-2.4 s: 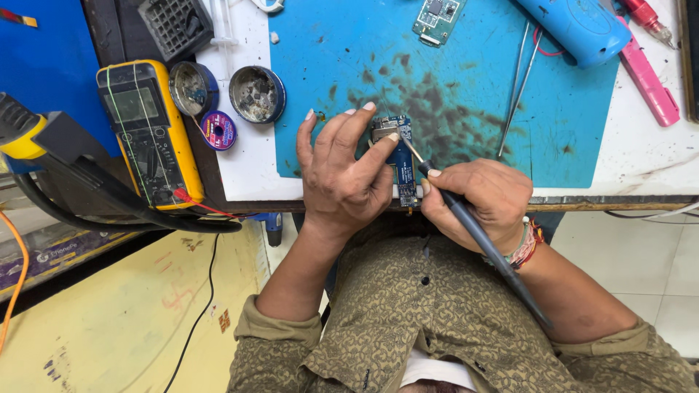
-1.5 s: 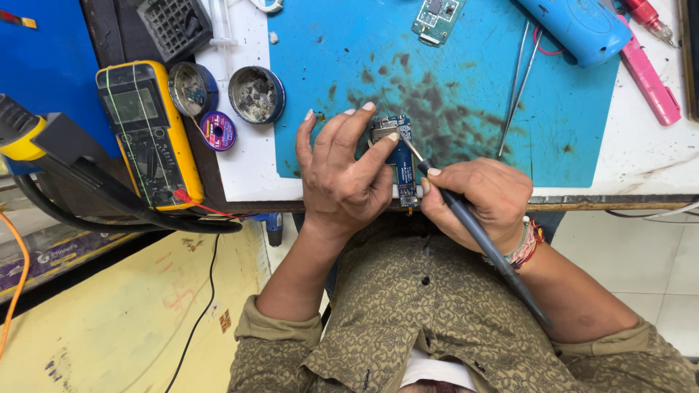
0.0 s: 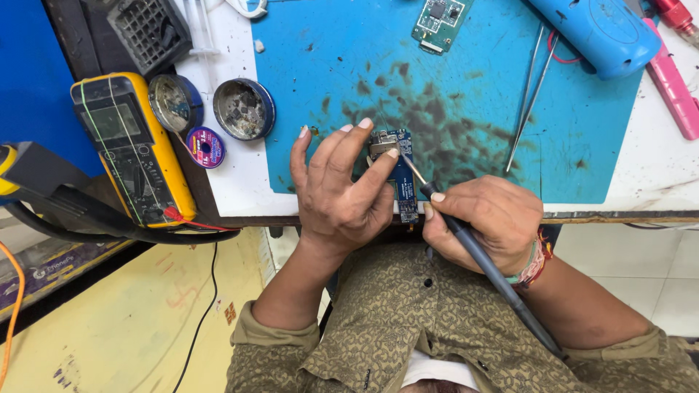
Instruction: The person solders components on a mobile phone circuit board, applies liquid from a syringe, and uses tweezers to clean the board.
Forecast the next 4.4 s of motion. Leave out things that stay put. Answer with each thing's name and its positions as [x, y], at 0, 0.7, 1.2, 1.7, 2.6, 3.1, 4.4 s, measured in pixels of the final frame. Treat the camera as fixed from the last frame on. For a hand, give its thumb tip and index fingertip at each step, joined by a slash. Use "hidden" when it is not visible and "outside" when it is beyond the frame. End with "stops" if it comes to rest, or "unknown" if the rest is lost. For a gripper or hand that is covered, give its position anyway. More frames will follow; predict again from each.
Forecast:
black soldering iron: [481, 255] [480, 257] [481, 257] [482, 259] [481, 258] [495, 257] [503, 273]
left hand: [384, 174]/[392, 151] [385, 175]/[392, 152] [386, 177]/[393, 154] [384, 178]/[392, 152] [384, 179]/[393, 153] [383, 184]/[389, 155] [408, 185]/[408, 159]
right hand: [427, 208]/[440, 197] [426, 210]/[441, 198] [426, 208]/[440, 200] [427, 209]/[441, 201] [429, 206]/[442, 200] [449, 201]/[467, 196] [454, 213]/[468, 215]

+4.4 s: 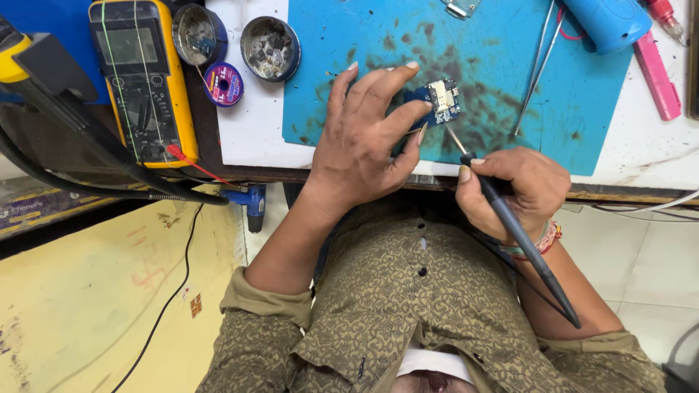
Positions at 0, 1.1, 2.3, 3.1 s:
black soldering iron: [511, 223] [499, 209] [502, 213] [507, 218]

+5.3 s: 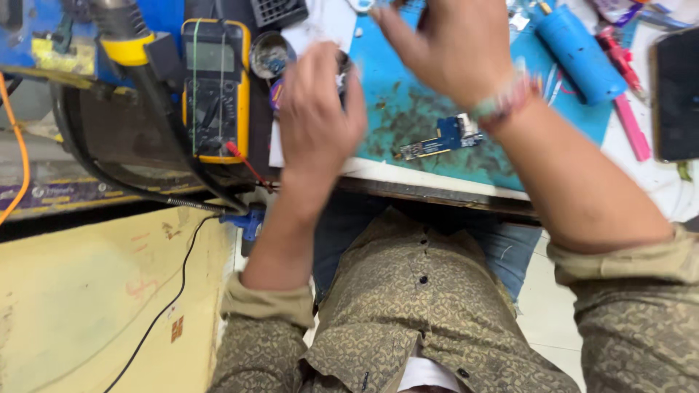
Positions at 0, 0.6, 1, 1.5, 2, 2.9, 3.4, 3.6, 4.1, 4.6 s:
clear plastic syringe: hidden outside outside [451, 47] [453, 58] [459, 56] [460, 55] [459, 56] [459, 58] hidden
metal tweezers: [550, 90] [550, 90] [550, 90] [550, 90] [570, 120] [547, 92] [541, 88] [540, 89] [537, 90] [578, 118]
left hand: [355, 75]/[337, 48] outside outside [458, 69]/[449, 41] [458, 76]/[455, 47] [462, 79]/[457, 56] stops
right hand: [403, 37]/[410, 20] [515, 178]/[521, 170] [504, 179]/[509, 171] [529, 165]/[537, 158] [570, 130]/[578, 140] [518, 83]/[533, 64] [512, 80]/[526, 59] unknown

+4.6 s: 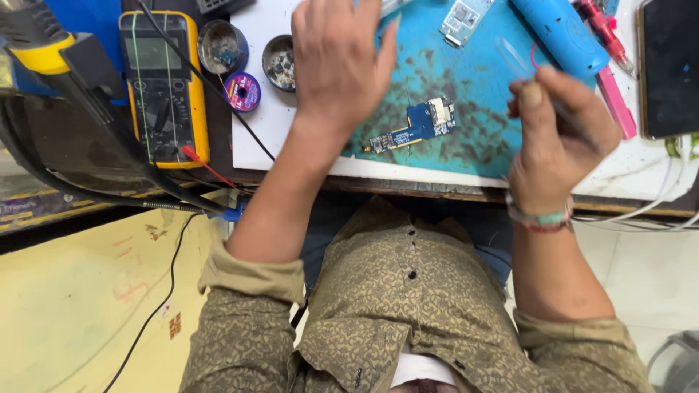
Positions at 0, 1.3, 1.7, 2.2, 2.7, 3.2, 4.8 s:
blue phone circuit board: [417, 126] [448, 138] [448, 137] [447, 135] [446, 137] [447, 134] hidden
metal tweezers: [546, 93] [489, 150] [493, 155] [495, 153] [481, 156] [480, 158] [486, 43]
right hand: [535, 88]/[540, 72] [476, 146]/[479, 133] [476, 148]/[478, 135] [479, 150]/[488, 136] [470, 151]/[474, 139] [470, 157]/[471, 146] unknown

